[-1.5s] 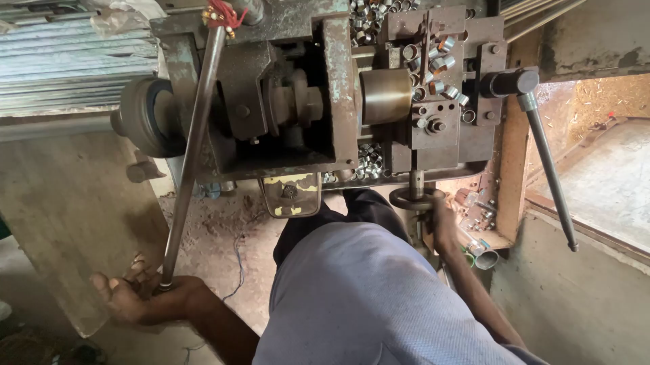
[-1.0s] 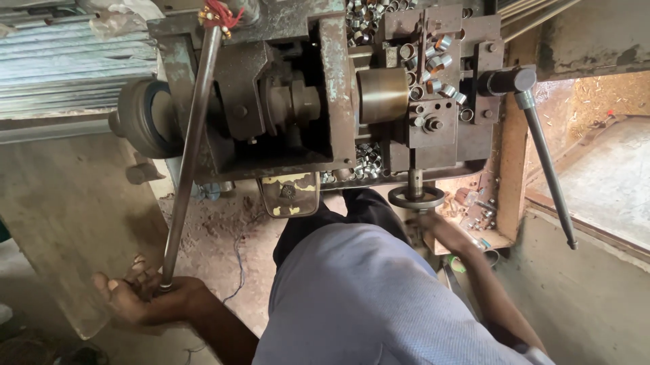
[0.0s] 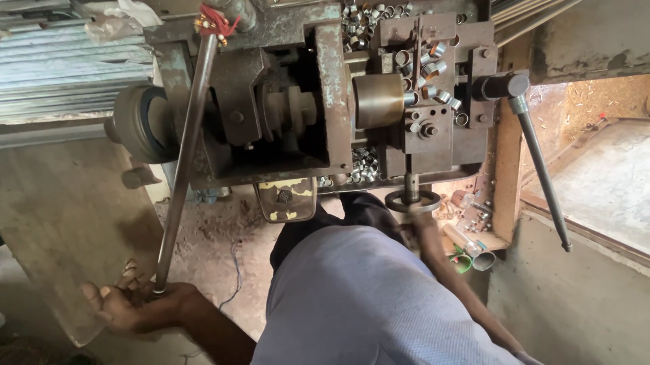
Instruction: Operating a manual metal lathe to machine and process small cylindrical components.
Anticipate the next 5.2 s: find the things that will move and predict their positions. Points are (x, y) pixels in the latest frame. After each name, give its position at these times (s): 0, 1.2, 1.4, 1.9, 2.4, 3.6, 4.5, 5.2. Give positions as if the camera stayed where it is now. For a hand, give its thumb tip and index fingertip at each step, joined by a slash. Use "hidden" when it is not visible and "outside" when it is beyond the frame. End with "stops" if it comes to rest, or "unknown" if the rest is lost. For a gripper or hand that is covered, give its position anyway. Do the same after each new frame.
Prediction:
left hand: (105, 304)/(102, 281) (104, 299)/(99, 275) (129, 285)/(109, 285) (122, 290)/(106, 292) (119, 292)/(101, 284) (117, 297)/(106, 284) (104, 300)/(93, 283) (106, 297)/(86, 282)
right hand: (405, 212)/(409, 205) (399, 202)/(400, 205) (420, 217)/(410, 220) (382, 213)/(379, 209) (398, 214)/(393, 215) (389, 199)/(391, 200) (415, 218)/(408, 218) (454, 193)/(424, 197)

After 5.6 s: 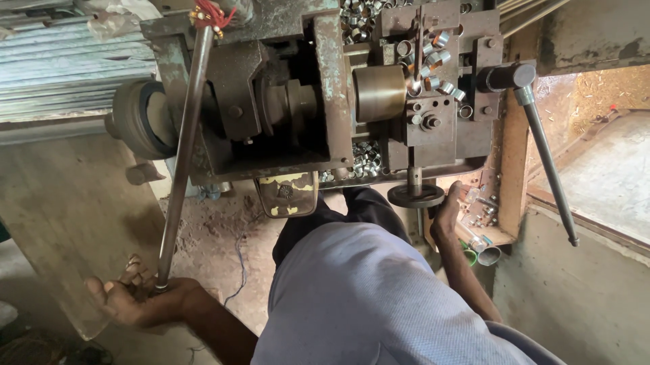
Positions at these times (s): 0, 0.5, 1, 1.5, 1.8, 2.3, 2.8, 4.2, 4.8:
left hand: (109, 289)/(90, 277) (107, 295)/(100, 268) (150, 281)/(126, 294) (106, 292)/(91, 274) (108, 295)/(93, 277) (130, 286)/(110, 284) (131, 287)/(106, 283) (107, 297)/(114, 274) (115, 298)/(103, 282)
right hand: (461, 184)/(426, 194) (420, 198)/(412, 205) (409, 196)/(401, 191) (408, 199)/(405, 196) (453, 189)/(425, 192) (457, 184)/(423, 193) (400, 195)/(398, 194) (446, 195)/(423, 197) (458, 186)/(426, 197)

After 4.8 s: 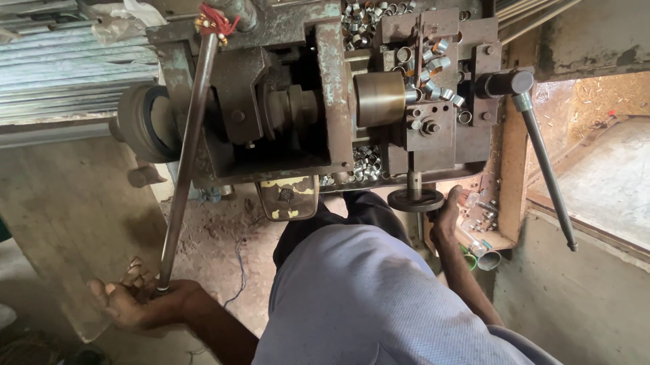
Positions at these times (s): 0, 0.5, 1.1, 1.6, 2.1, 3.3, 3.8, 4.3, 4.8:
left hand: (117, 296)/(107, 280) (123, 287)/(108, 279) (137, 282)/(118, 287) (114, 309)/(114, 276) (113, 292)/(98, 274) (151, 276)/(128, 288) (113, 291)/(98, 279) (127, 286)/(111, 285) (113, 292)/(97, 275)
right hand: (461, 189)/(429, 199) (405, 202)/(405, 203) (399, 206)/(394, 201) (398, 209)/(396, 204) (462, 190)/(429, 200) (396, 207)/(393, 204) (424, 212)/(414, 208) (456, 192)/(428, 194) (461, 188)/(428, 200)

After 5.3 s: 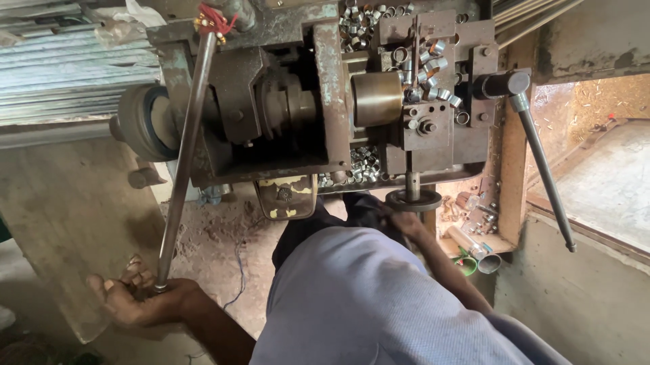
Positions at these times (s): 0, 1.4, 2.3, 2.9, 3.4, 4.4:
left hand: (125, 289)/(106, 279) (119, 288)/(104, 279) (110, 291)/(96, 270) (132, 279)/(108, 281) (132, 279)/(109, 287) (126, 289)/(112, 286)
right hand: (395, 205)/(394, 215) (441, 196)/(422, 200) (427, 196)/(409, 212) (388, 208)/(387, 213) (418, 214)/(411, 211) (456, 189)/(424, 201)

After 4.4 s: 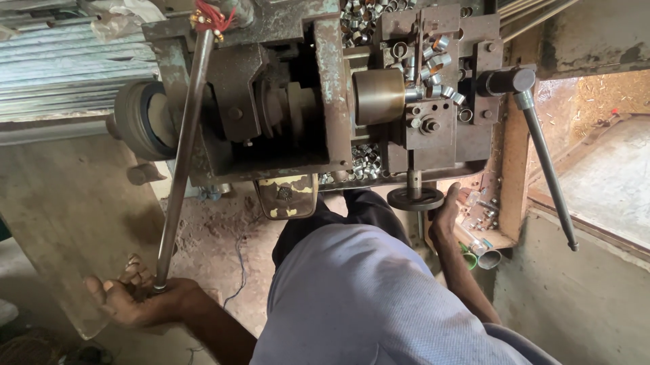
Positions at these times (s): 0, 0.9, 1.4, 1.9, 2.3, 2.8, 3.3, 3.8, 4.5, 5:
left hand: (125, 285)/(111, 282) (122, 282)/(109, 272) (106, 286)/(103, 274) (128, 281)/(107, 284) (114, 281)/(116, 272) (122, 281)/(109, 277) (135, 276)/(117, 283) (127, 278)/(107, 285) (111, 286)/(94, 278) (116, 288)/(105, 278)
right hand: (459, 186)/(426, 198) (395, 210)/(391, 216) (407, 215)/(402, 214) (437, 196)/(415, 207) (459, 188)/(427, 198) (416, 200)/(410, 199) (400, 211)/(396, 216) (399, 214)/(399, 211) (460, 191)/(428, 194) (460, 187)/(428, 199)

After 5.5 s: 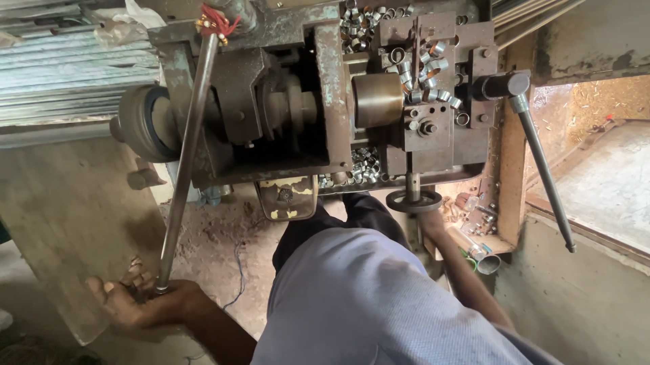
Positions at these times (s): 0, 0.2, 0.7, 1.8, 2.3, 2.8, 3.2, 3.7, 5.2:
left hand: (128, 284)/(110, 287) (129, 288)/(109, 287) (133, 281)/(111, 286) (108, 295)/(110, 279) (121, 288)/(108, 283) (145, 289)/(125, 291) (127, 284)/(105, 290) (127, 287)/(109, 289) (144, 277)/(120, 289)
right hand: (412, 204)/(408, 204) (410, 217)/(406, 223) (387, 212)/(392, 214) (454, 189)/(422, 198) (397, 203)/(393, 208) (396, 201)/(394, 204) (409, 217)/(401, 220) (443, 196)/(417, 201) (388, 206)/(388, 216)

